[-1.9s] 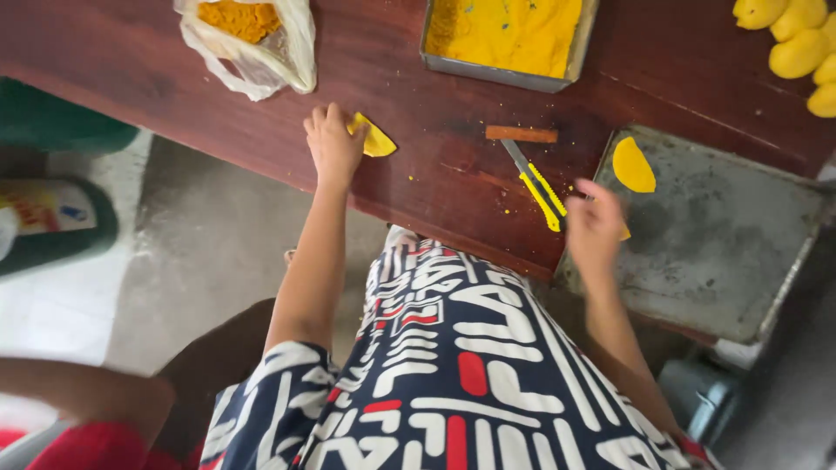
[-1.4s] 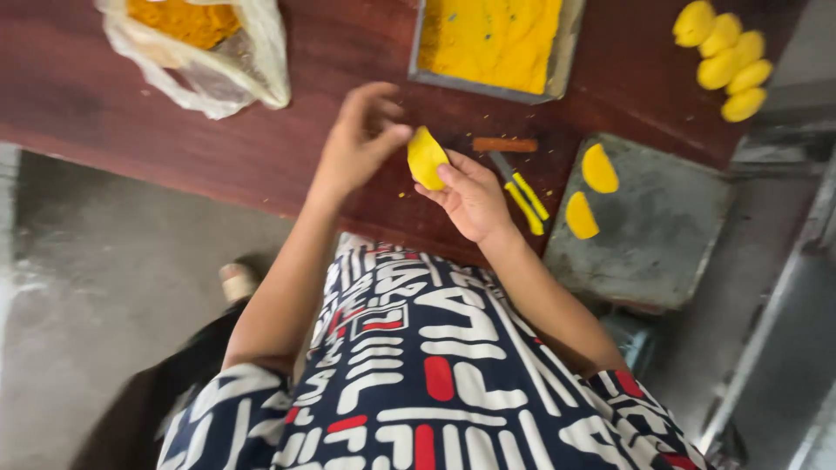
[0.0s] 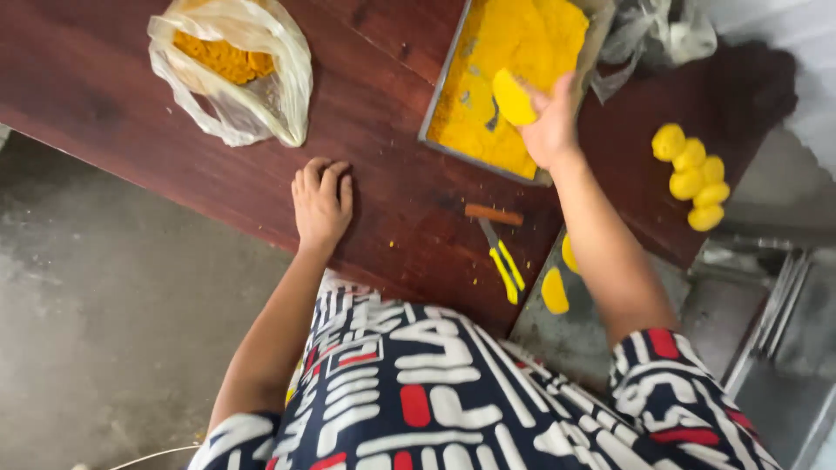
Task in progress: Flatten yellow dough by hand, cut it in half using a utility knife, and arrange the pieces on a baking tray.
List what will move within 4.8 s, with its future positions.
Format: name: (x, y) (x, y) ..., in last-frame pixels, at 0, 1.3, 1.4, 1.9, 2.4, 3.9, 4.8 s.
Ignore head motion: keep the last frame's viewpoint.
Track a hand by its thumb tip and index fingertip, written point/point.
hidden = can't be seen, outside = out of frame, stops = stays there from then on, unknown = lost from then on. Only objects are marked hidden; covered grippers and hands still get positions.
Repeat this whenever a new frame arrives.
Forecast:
yellow half-moon dough piece: (513, 98) (560, 342) (559, 343) (563, 351) stops
round yellow dough portion: (705, 217) (705, 217) (705, 217) (705, 217) (705, 217) (435, 256) (427, 262)
left hand: (347, 177)/(342, 163) (581, 344)/(571, 330) (582, 341)/(570, 330) (585, 343)/(595, 323) (514, 330)/(524, 312) (344, 235)/(348, 213) (348, 238)/(347, 215)
right hand: (540, 81)/(507, 78) (580, 358)/(578, 345) (578, 358)/(579, 347) (588, 369)/(602, 364) (709, 254)/(713, 248) (448, 265)/(475, 243) (438, 209)/(461, 184)

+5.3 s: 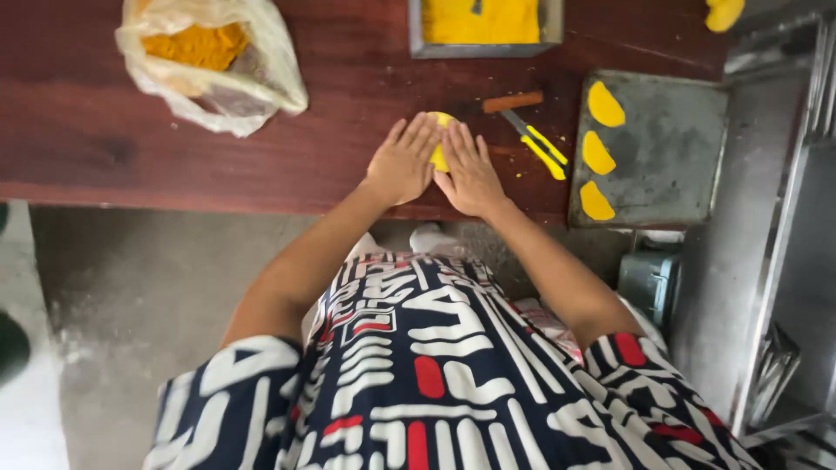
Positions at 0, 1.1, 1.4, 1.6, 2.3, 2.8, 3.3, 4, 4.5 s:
yellow utility knife: (537, 145) (537, 145) (537, 145) (537, 145) (537, 145) (520, 149) (536, 153) (533, 177) (527, 188)
round yellow dough portion: (440, 141) (454, 150) (454, 155) (441, 150) (440, 155) (444, 138) (459, 135) (479, 132) (457, 133)
left hand: (430, 174)/(436, 135) (376, 261)/(347, 243) (369, 226)/(345, 199) (352, 209)/(330, 177) (423, 198)/(423, 159) (475, 179)/(464, 132) (483, 187)/(473, 138) (473, 150)/(457, 105) (483, 159)/(467, 111)
right hand: (435, 180)/(444, 140) (413, 199)/(427, 142) (408, 205)/(429, 152) (397, 213)/(419, 162) (452, 182)/(469, 146) (519, 163)/(528, 139) (532, 167)/(545, 146) (529, 184)/(539, 166) (528, 190)/(537, 170)

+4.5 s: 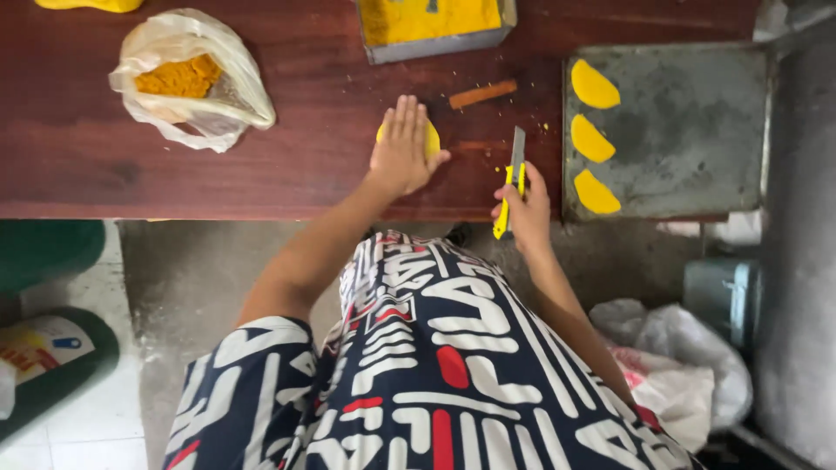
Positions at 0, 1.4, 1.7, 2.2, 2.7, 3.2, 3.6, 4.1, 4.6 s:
yellow utility knife: (512, 183) (448, 139) (448, 164) (517, 149) (527, 154) stops
round yellow dough portion: (409, 138) (443, 140) (444, 143) hidden hidden hidden hidden hidden hidden
yellow half-moon dough piece: hidden hidden hidden (454, 161) (450, 162) (453, 169) outside hidden hidden
yellow half-moon dough piece: hidden hidden hidden (427, 168) (425, 173) (367, 138) (339, 123) stops
left hand: (450, 160)/(425, 109) (430, 176)/(427, 138) (429, 175)/(426, 138) (425, 151)/(421, 128) (419, 158)/(417, 145) (366, 131)/(358, 115) (316, 103)/(302, 82) (319, 105)/(309, 85) (319, 95)/(310, 81)
right hand: (510, 186)/(521, 161) (441, 171)/(456, 125) (444, 203)/(455, 157) (519, 163)/(526, 147) (451, 151)/(456, 125) (457, 158)/(462, 149) outside outside outside

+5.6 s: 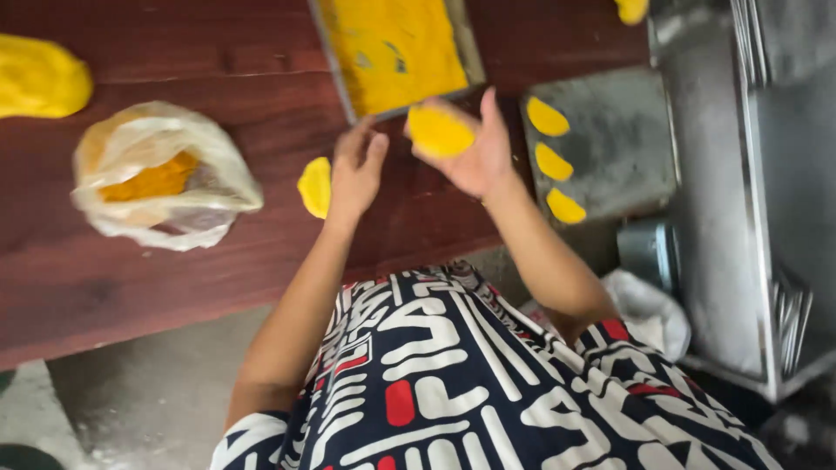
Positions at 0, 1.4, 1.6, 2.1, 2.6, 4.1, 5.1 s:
yellow half-moon dough piece: (440, 131) (564, 214) stops
yellow half-moon dough piece: (315, 187) (315, 187) (315, 187) (352, 196) (301, 24) (341, 49) (349, 30)
left hand: (377, 140)/(369, 120) (571, 191)/(572, 170) (387, 164)/(372, 146) (342, 195)/(328, 169) (232, 226)/(220, 210) (279, 165)/(256, 134) (334, 20)/(315, 7)
right hand: (500, 88)/(434, 99) (613, 224)/(625, 211) (602, 209)/(614, 193) (365, 194)/(356, 150) (320, 41)/(302, 1) (391, 1)/(335, 17) (416, 3)/outside

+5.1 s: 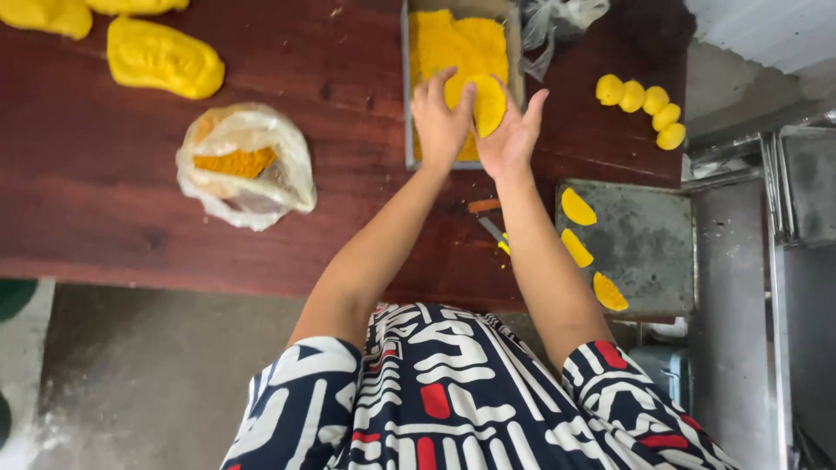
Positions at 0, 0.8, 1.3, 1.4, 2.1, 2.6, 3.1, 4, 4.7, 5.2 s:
yellow half-moon dough piece: (482, 102) (477, 97) (479, 107) (479, 108) (493, 119) (579, 212) (587, 213) (570, 185) stops
round yellow dough portion: (670, 136) (670, 136) (670, 136) (670, 136) (670, 136) hidden hidden (636, 125) (355, 243) (335, 241)
left hand: (470, 91)/(454, 79) (460, 91)/(461, 81) (468, 95)/(460, 87) (470, 97)/(463, 88) (457, 121)/(475, 124) (586, 195)/(584, 189) (590, 196)/(589, 187) (458, 228)/(459, 206) (252, 224)/(245, 205) (249, 219)/(240, 200)
right hand: (545, 94)/(489, 75) (539, 86)/(486, 65) (520, 82)/(488, 79) (512, 78)/(485, 81) (522, 114)/(512, 107) (620, 219)/(611, 214) (622, 224)/(618, 222) (644, 120)/(662, 119) (364, 241)/(366, 228) (315, 203)/(335, 164)

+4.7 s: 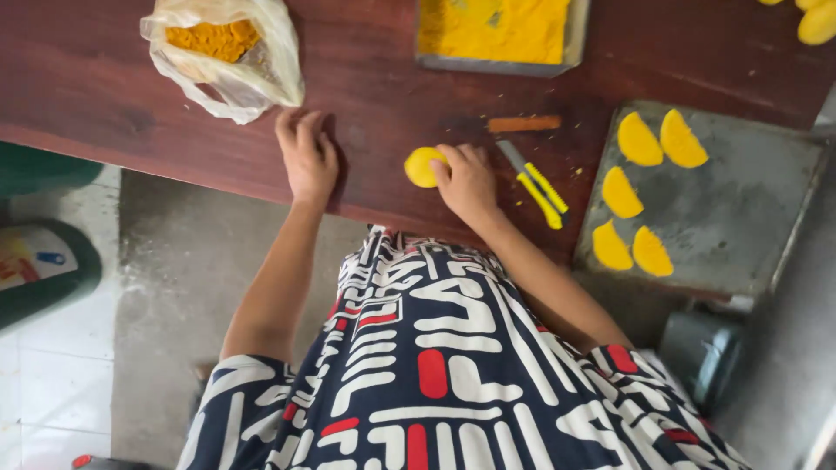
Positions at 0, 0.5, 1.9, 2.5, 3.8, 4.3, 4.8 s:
round yellow dough portion: (425, 166) (398, 160) (456, 142) (465, 125) (453, 124) (444, 125) (447, 146)
left hand: (321, 135)/(315, 113) (318, 129)/(311, 107) (446, 165)/(455, 126) (442, 185)/(452, 140) (409, 155)/(403, 105) (384, 147)/(367, 100) (388, 152)/(369, 107)
right hand: (433, 165)/(436, 151) (385, 117)/(410, 73) (453, 175)/(469, 134) (451, 190)/(461, 146) (428, 161)/(456, 113) (407, 156)/(435, 109) (454, 145)/(481, 102)

